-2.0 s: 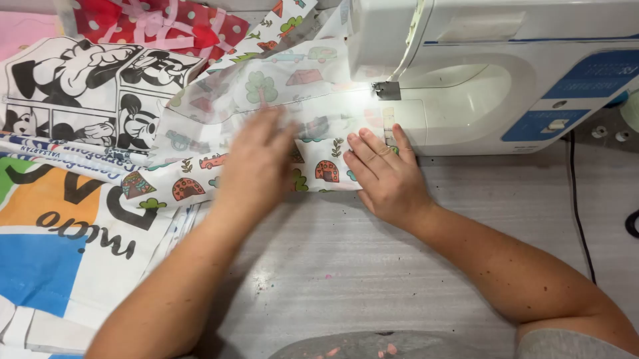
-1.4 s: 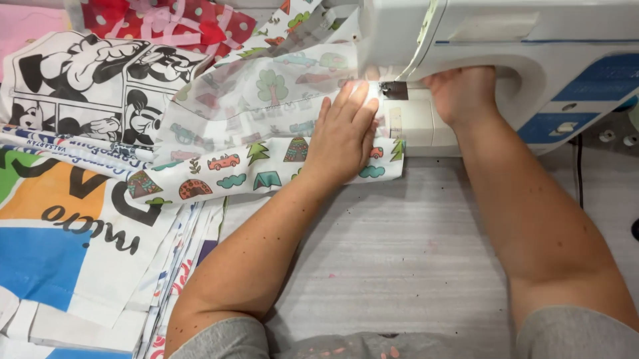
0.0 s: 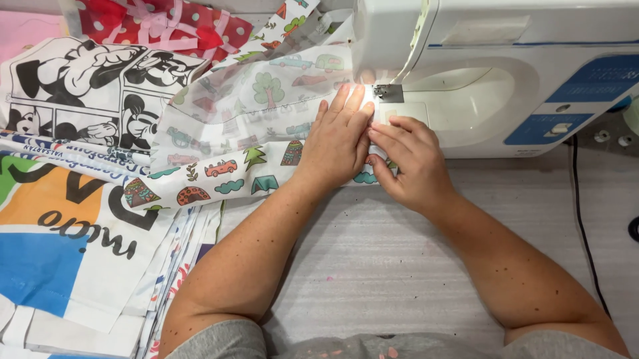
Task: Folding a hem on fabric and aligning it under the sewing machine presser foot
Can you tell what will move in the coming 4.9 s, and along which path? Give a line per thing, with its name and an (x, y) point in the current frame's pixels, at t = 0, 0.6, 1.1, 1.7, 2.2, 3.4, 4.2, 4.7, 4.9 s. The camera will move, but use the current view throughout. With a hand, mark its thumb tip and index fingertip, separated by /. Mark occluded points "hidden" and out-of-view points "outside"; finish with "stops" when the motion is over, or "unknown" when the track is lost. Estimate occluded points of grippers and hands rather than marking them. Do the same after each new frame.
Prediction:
left hand: (369, 132)/(371, 107) (369, 128)/(369, 104) (369, 126)/(365, 103) (367, 121)/(365, 100) (369, 118)/(365, 98) (364, 108)/(361, 110) stops
right hand: (370, 155)/(369, 134) (370, 154)/(372, 134) (370, 154)/(370, 137) (369, 150)/(371, 133) (369, 148)/(371, 130) (369, 140)/(371, 124) (364, 145)/(371, 119) unknown

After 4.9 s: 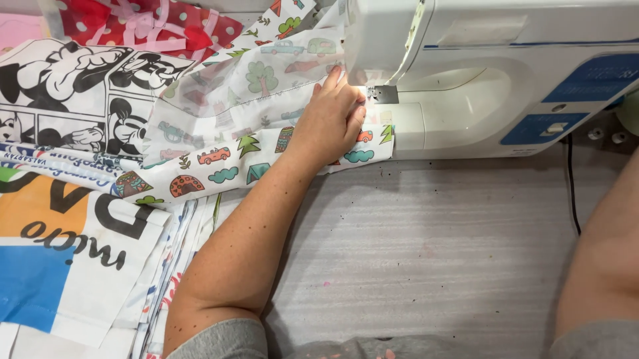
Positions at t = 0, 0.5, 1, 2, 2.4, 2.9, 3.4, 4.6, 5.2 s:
white camping-print fabric tote bag: (261, 98) (263, 97) (263, 98) (264, 100) (304, 161) (296, 149) (295, 209) (297, 233) (298, 225)
left hand: (359, 108)/(358, 107) (360, 108)/(360, 107) (361, 108)/(360, 106) (360, 115)/(360, 101) (289, 102)/(280, 86) (120, 42)/(110, 60) unknown

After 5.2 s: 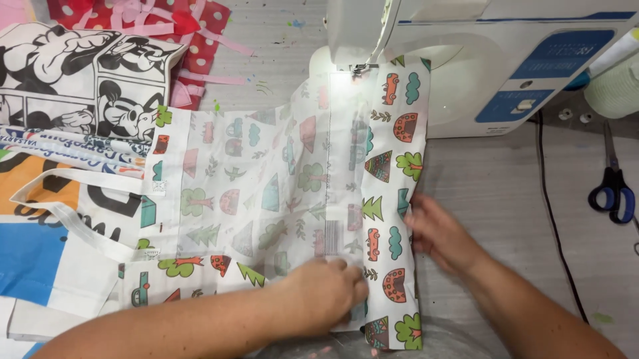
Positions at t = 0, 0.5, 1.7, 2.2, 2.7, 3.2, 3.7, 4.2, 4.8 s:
white camping-print fabric tote bag: (285, 204) (285, 206) (297, 211) (302, 202) (296, 204) stops
left hand: (342, 311)/(355, 290) (341, 327)/(345, 321) (284, 181)/(283, 196) (339, 20)/(349, 5) unknown
right hand: (407, 215)/(403, 194) (412, 234)/(423, 189) (358, 319)/(374, 322) (360, 313)/(379, 324) (362, 315)/(379, 324) (360, 319)/(376, 322) (362, 324)/(375, 318) (360, 314)/(375, 316) (361, 318)/(375, 316)

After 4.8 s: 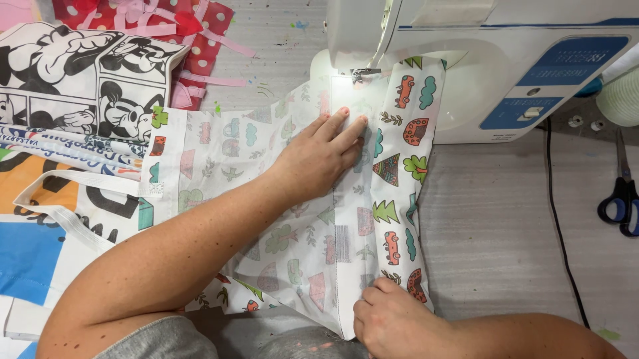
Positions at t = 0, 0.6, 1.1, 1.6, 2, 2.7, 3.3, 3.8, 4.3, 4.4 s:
left hand: (345, 163)/(361, 143) (346, 160)/(359, 143) (346, 159)/(360, 141) (346, 158)/(359, 139) (345, 157)/(359, 137) (347, 154)/(359, 134) stops
right hand: (358, 327)/(372, 325) (354, 323)/(371, 325) (354, 324)/(370, 325) (354, 326)/(369, 324) (355, 325)/(370, 322) (353, 332)/(371, 320) (359, 319)/(371, 318) (360, 313)/(371, 315) stops

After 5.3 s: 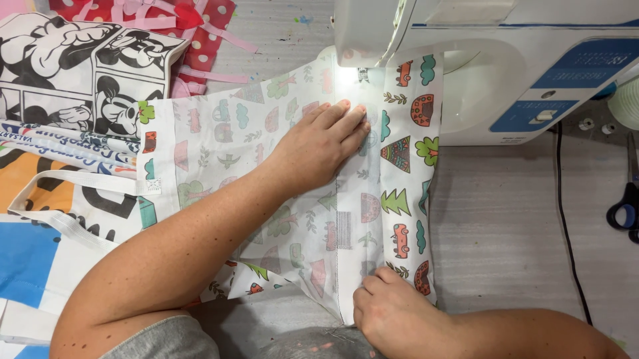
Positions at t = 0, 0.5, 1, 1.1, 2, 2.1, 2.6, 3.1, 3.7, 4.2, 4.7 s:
white camping-print fabric tote bag: (296, 194) (296, 192) (296, 189) (296, 188) (297, 185) (297, 184) (298, 182) (298, 180) (299, 177) (298, 175) (299, 172)
left hand: (348, 148)/(366, 125) (351, 145)/(366, 121) (349, 142)/(366, 118) (349, 141)/(367, 117) (338, 132)/(363, 112) (338, 132)/(363, 111) (336, 130)/(361, 109) (337, 128)/(361, 107) (345, 127)/(361, 105) (348, 124)/(361, 103) (350, 122)/(363, 99)
right hand: (363, 315)/(373, 318) (366, 308)/(374, 314) (370, 325)/(373, 308) (372, 328)/(373, 307) (359, 305)/(375, 302) (360, 302)/(374, 301) (352, 317)/(374, 298) (362, 297)/(373, 297) (364, 285)/(372, 292) stops

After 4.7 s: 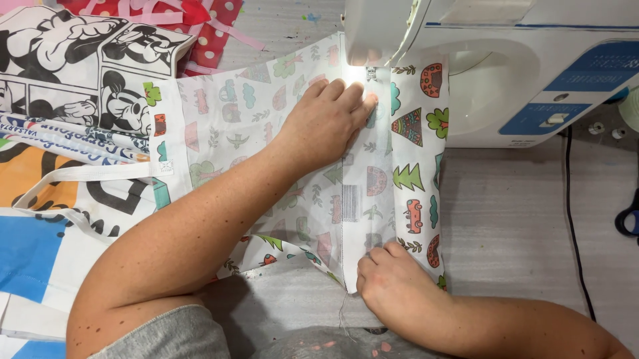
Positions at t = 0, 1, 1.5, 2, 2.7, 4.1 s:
white camping-print fabric tote bag: (305, 171) (304, 164) (304, 162) (305, 159) (304, 156) (299, 153)
left hand: (358, 121)/(371, 98) (352, 145)/(373, 124) (350, 149)/(376, 124) (348, 146)/(376, 122) (343, 143)/(374, 117) (386, 155)/(372, 114)
right hand: (365, 283)/(375, 289) (367, 276)/(375, 283) (367, 273)/(374, 281) (368, 270)/(375, 278) (369, 268)/(374, 272) (372, 261)/(372, 261)

